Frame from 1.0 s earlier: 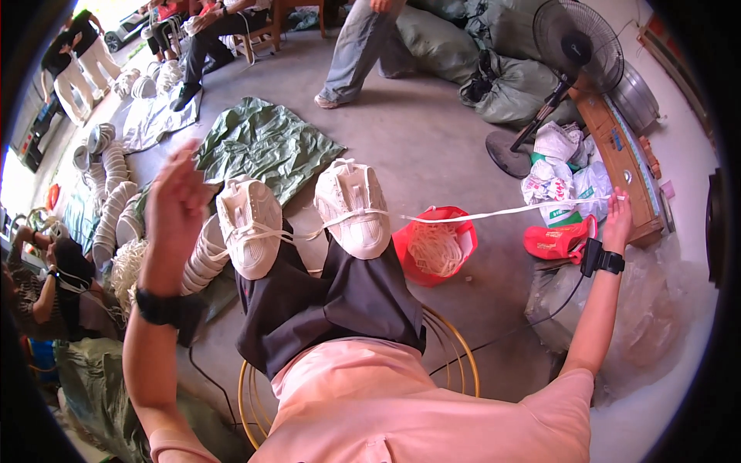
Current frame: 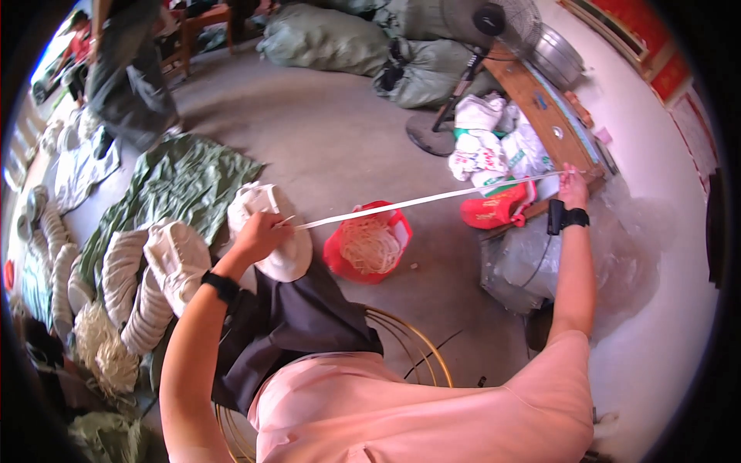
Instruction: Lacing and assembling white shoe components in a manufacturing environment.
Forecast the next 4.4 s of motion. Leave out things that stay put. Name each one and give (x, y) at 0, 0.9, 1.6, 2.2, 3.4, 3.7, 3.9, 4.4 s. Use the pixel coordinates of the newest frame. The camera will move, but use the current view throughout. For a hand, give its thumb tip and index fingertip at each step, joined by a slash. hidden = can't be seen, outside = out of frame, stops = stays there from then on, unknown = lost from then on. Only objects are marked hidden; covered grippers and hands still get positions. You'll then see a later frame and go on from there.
white shoe upper: (271, 229) (257, 227) (246, 216) (235, 205) (237, 201) (237, 208) (237, 206) (241, 186)
white shoelace: (417, 201) (368, 230) (252, 231) (240, 220) (251, 219) (249, 227) (249, 224) (247, 202)
left hand: (295, 228)/(292, 227) (290, 265)/(284, 257) (284, 272)/(286, 266) (266, 258)/(276, 254) (254, 196)/(252, 208) (256, 203)/(246, 217) (257, 201)/(249, 212) (256, 185)/(252, 194)
right hand: (577, 165)/(574, 162) (494, 137)/(487, 137) (281, 218)/(286, 225) (263, 212)/(273, 212) (261, 210)/(265, 178) (260, 221)/(266, 184) (260, 219)/(269, 184) (265, 194)/(265, 171)

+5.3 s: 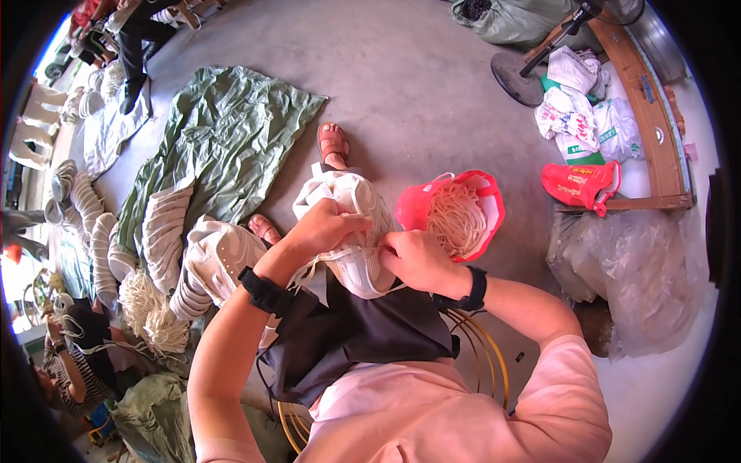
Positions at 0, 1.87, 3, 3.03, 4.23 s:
white shoe upper: (350, 234) (355, 244) stops
white shoelace: (361, 250) (361, 264) (360, 274) (359, 274) (365, 270)
left hand: (371, 220)/(363, 232) (361, 245)/(363, 252) (365, 259)/(383, 236) (363, 259)/(382, 236) (372, 256)/(367, 248)
right hand: (387, 249)/(390, 250) (367, 248)/(375, 179) (373, 251)/(358, 187) (372, 250)/(357, 187) (347, 218)/(341, 174)

